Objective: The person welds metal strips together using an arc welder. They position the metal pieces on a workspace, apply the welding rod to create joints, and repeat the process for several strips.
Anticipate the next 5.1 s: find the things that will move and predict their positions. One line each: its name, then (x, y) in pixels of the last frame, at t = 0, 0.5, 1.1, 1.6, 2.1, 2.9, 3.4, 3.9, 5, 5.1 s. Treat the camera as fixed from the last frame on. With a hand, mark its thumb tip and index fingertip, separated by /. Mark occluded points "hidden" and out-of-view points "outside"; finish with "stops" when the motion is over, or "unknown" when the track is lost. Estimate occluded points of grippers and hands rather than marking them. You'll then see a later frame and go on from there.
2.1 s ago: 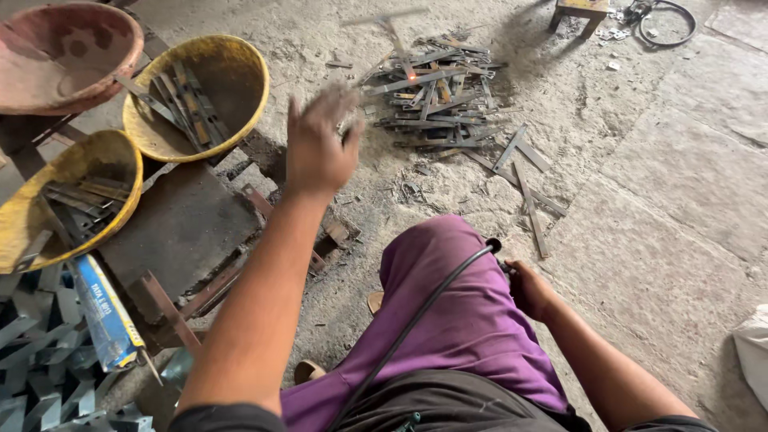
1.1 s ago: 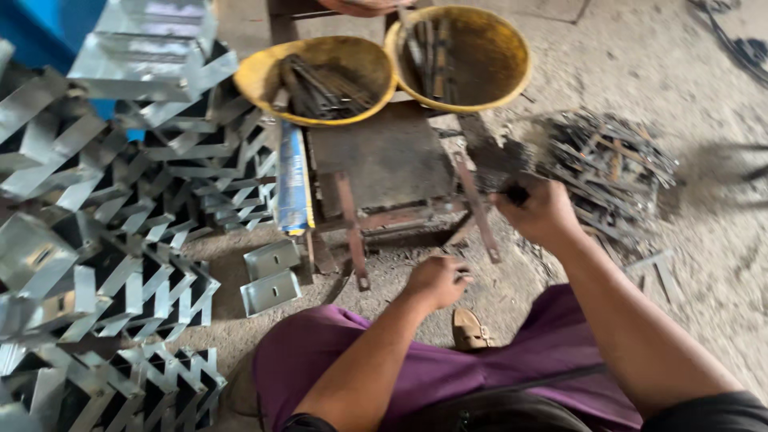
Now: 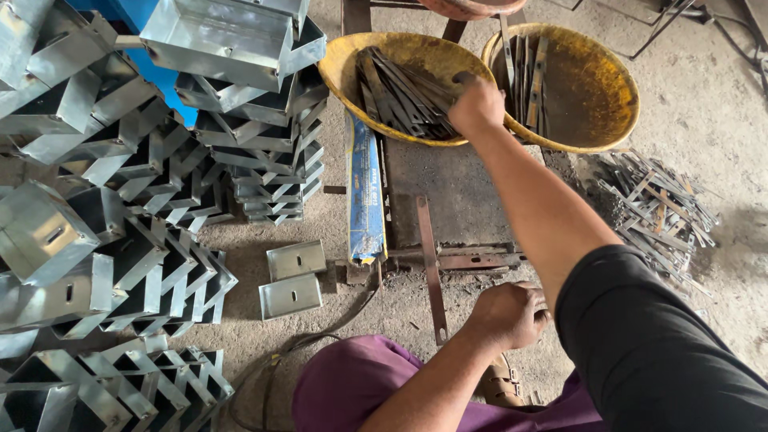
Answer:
rusty orange metal strip: hidden (516, 227) (516, 275) (593, 254) (567, 261) (577, 251) (555, 255) (578, 233) (543, 241) (543, 239)
dark grey metal strip: hidden hidden (481, 262) (420, 237) (416, 240) stops
left hand: (550, 318)/(549, 298) (520, 268)/(526, 267) (491, 284)/(481, 278) (426, 270)/(406, 249) (424, 271)/(398, 248) (429, 270)/(402, 243) (428, 272)/(402, 241) (432, 274)/(413, 247) (408, 261)/(383, 243) (408, 261)/(383, 243)
right hand: (458, 105)/(459, 79) (556, 277)/(547, 261) (560, 324)/(540, 316) (578, 309)/(569, 303) (555, 316)/(553, 310) (574, 306)/(562, 294) (558, 311)/(558, 290) (583, 286)/(583, 267) (545, 275)/(548, 257) (544, 275)/(547, 257)

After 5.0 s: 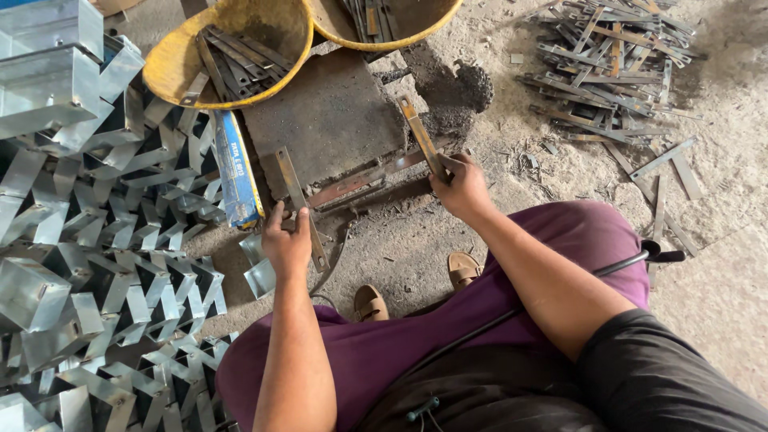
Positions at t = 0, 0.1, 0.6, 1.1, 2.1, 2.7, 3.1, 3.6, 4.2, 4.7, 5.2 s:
rusty orange metal strip: (424, 143) (423, 142) (423, 140) (426, 144) (430, 145) (449, 142) (450, 144) (450, 151) (450, 153) (456, 149) (452, 146)
bunch of flat metal strips: (370, 18) (370, 18) (370, 18) (370, 18) (370, 18) (370, 18) (370, 18) outside outside (423, 8) (423, 7)
left hand: (304, 211)/(281, 203) (304, 211)/(281, 203) (303, 210)/(280, 202) (295, 211)/(272, 203) (284, 215)/(265, 207) (404, 62)/(376, 38) (419, 15)/outside (407, 30)/outside (395, 27)/outside (398, 40)/(386, 29) (393, 29)/(390, 36)
right hand: (434, 176)/(438, 156) (433, 176)/(438, 157) (433, 174)/(436, 158) (440, 185)/(463, 175) (444, 196)/(470, 190) (465, 163)/(464, 158) (466, 172)/(464, 164) (463, 176)/(461, 170) (462, 178)/(458, 174) (465, 180)/(458, 175) (463, 186)/(457, 177)

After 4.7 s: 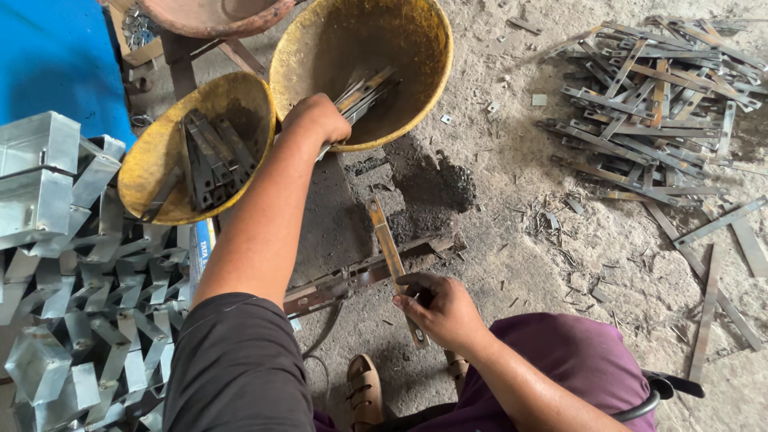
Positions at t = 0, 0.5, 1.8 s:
rusty orange metal strip: (392, 258) (387, 256) (368, 267)
bunch of flat metal strips: (358, 101) (355, 100) (287, 157)
left hand: (337, 134)/(328, 122) (331, 124)/(332, 128) (338, 394)/(330, 381)
right hand: (397, 300)/(398, 285) (395, 307)/(397, 289) (347, 381)/(374, 375)

